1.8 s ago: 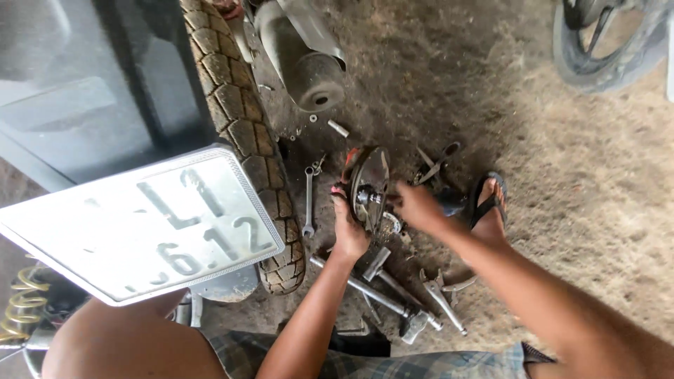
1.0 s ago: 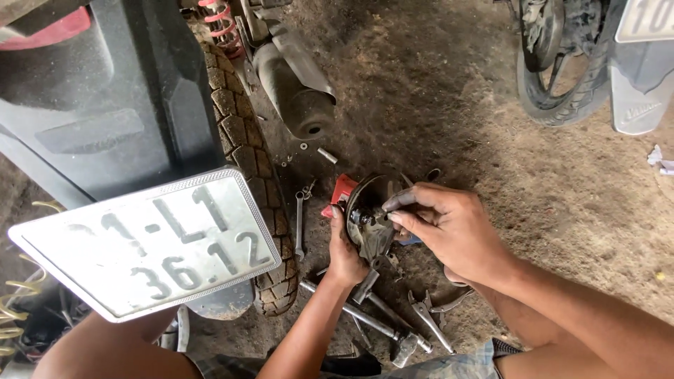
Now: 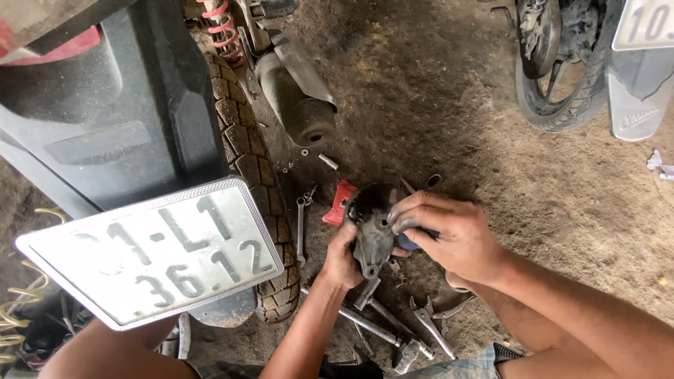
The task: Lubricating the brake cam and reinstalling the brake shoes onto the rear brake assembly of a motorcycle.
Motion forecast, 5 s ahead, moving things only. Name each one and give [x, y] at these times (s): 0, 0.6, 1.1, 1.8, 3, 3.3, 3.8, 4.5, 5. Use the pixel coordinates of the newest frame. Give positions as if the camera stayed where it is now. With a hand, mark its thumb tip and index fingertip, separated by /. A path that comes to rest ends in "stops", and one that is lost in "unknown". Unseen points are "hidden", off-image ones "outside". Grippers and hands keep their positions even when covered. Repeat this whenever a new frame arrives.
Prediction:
grey metal drum brake backing plate: [375, 224] [369, 222] [368, 222] [382, 235] [386, 241] [389, 244] stops
small flat metal indicator washer: [384, 223] [382, 229] [380, 228] [378, 229] [386, 231] [393, 235] stops
left hand: [348, 212]/[383, 196] [373, 236]/[373, 216] [378, 236]/[375, 215] [392, 246]/[391, 235] [365, 201]/[397, 211] [374, 204]/[402, 218] [369, 206]/[393, 218] stops
right hand: [402, 231]/[398, 234] [402, 242]/[404, 244] [403, 234]/[401, 231] [399, 230]/[397, 225] [404, 233]/[393, 227] [415, 235]/[397, 229] stops

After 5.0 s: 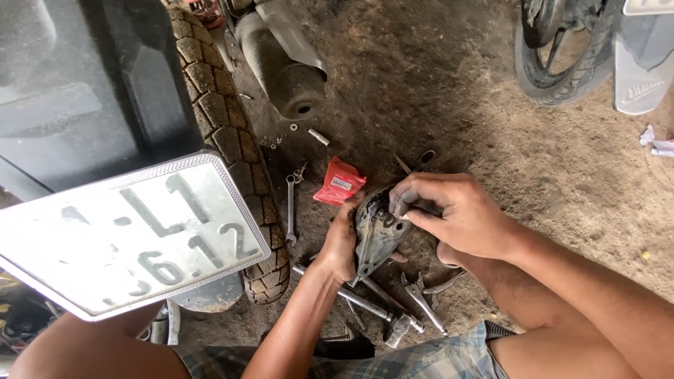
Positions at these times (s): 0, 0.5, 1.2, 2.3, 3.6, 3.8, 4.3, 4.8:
grey metal drum brake backing plate: [378, 230] [379, 234] [379, 233] [379, 234] [382, 240] [384, 230] [372, 216] [378, 222]
small flat metal indicator washer: [388, 219] [390, 221] [387, 218] [387, 219] [386, 224] [387, 194] [402, 175] [402, 172]
left hand: [363, 189]/[388, 201] [366, 193]/[385, 206] [362, 194]/[388, 206] [363, 193]/[389, 205] [368, 199]/[393, 215] [366, 196]/[389, 199] [337, 194]/[386, 180] [345, 200]/[388, 178]
right hand: [409, 218]/[402, 216] [413, 222]/[391, 216] [404, 219]/[382, 209] [407, 221]/[392, 212] [398, 220]/[383, 207] [407, 200]/[399, 183] [427, 186]/[428, 163] [426, 180]/[425, 163]

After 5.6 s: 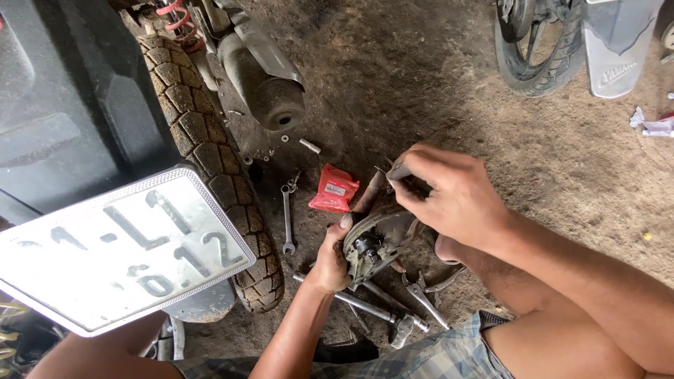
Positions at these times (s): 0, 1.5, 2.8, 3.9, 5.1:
small flat metal indicator washer: [382, 174] [391, 182] [370, 227] [375, 231] hidden
left hand: [347, 220]/[381, 194] [335, 212]/[377, 176] [345, 200]/[378, 210] [357, 205]/[385, 223] [355, 208]/[382, 225]
right hand: [399, 187]/[401, 176] [406, 180]/[394, 168] [384, 222]/[369, 216] [393, 226]/[372, 223] [395, 228]/[381, 227]

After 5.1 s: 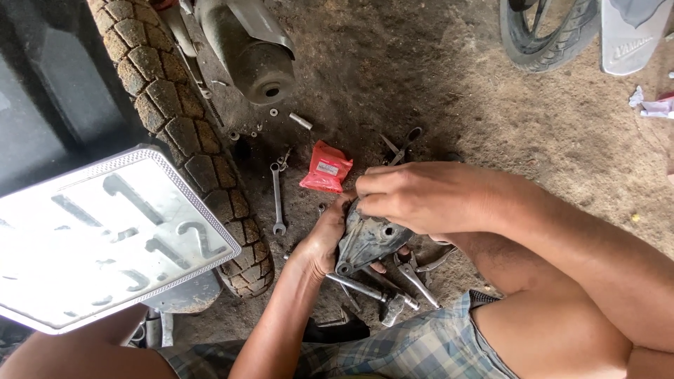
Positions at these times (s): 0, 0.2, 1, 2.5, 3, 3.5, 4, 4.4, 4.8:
grey metal drum brake backing plate: [371, 234] [370, 234] [370, 233] [367, 229] [357, 214] [352, 201] [346, 199] [349, 202] [345, 196]
small flat metal indicator washer: hidden hidden hidden [367, 208] [359, 190] [350, 186] [349, 188] [348, 191] [343, 194]
left hand: [352, 189]/[380, 208] [352, 189]/[379, 208] [353, 190]/[378, 210] [349, 185]/[376, 203] [335, 171]/[363, 182] [323, 174]/[350, 171] [313, 176]/[334, 160] [318, 189]/[344, 177] [313, 189]/[341, 173]
right hand: [394, 212]/[380, 211] [396, 207]/[376, 210] [391, 215]/[374, 211] [390, 210]/[386, 213] [377, 197]/[367, 193] [361, 198]/[362, 187] [365, 201]/[365, 198] [363, 200]/[362, 199] [357, 205]/[359, 194]

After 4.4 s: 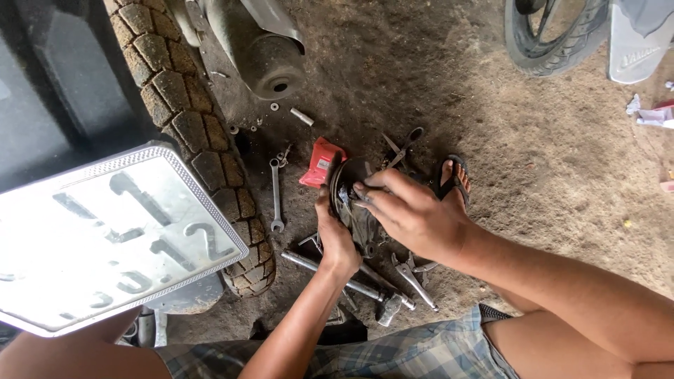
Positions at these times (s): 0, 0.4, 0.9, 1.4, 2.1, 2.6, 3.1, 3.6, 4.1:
grey metal drum brake backing plate: [354, 204] [351, 199] [367, 208] [371, 215] [370, 219] [373, 225] stops
small flat metal indicator washer: [355, 194] [351, 197] [360, 197] [365, 195] [366, 196] [368, 198] stops
left hand: [323, 190]/[349, 178] [319, 190]/[347, 174] [337, 195]/[366, 189] [342, 181]/[376, 190] [347, 181]/[382, 187] [353, 184]/[383, 197] [359, 184]/[386, 200] [362, 183]/[392, 205] [362, 183]/[391, 205]
right hand: [370, 203]/[370, 203] [365, 209]/[367, 198] [369, 209]/[364, 194] [377, 211]/[373, 197] [384, 206]/[378, 198] [387, 212]/[380, 202] [393, 213]/[381, 202] stops

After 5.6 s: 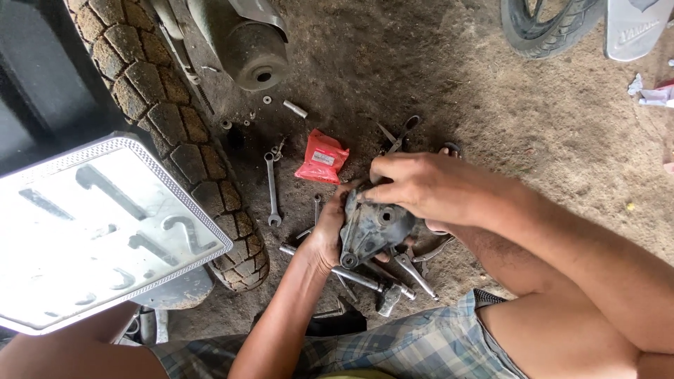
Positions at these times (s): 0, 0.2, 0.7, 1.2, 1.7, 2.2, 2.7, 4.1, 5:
grey metal drum brake backing plate: [373, 221] [367, 219] [357, 206] [354, 203] [360, 206] [363, 213] [361, 215] [367, 219] [365, 222]
small flat metal indicator washer: [362, 197] [358, 194] [354, 187] [352, 187] [353, 187] [357, 191] stops
left hand: [358, 181]/[386, 198] [345, 178]/[374, 190] [332, 171]/[365, 171] [321, 174]/[353, 171] [330, 174]/[367, 177] [338, 172]/[378, 180] [337, 174]/[371, 182] [340, 178]/[376, 192] [348, 178]/[380, 193]
right hand: [393, 197]/[372, 197] [382, 206]/[370, 201] [363, 198]/[361, 185] [365, 200]/[364, 190] [367, 200]/[366, 193] [375, 201]/[373, 197] [375, 199]/[371, 198] [384, 204]/[376, 199] [379, 208]/[375, 203]

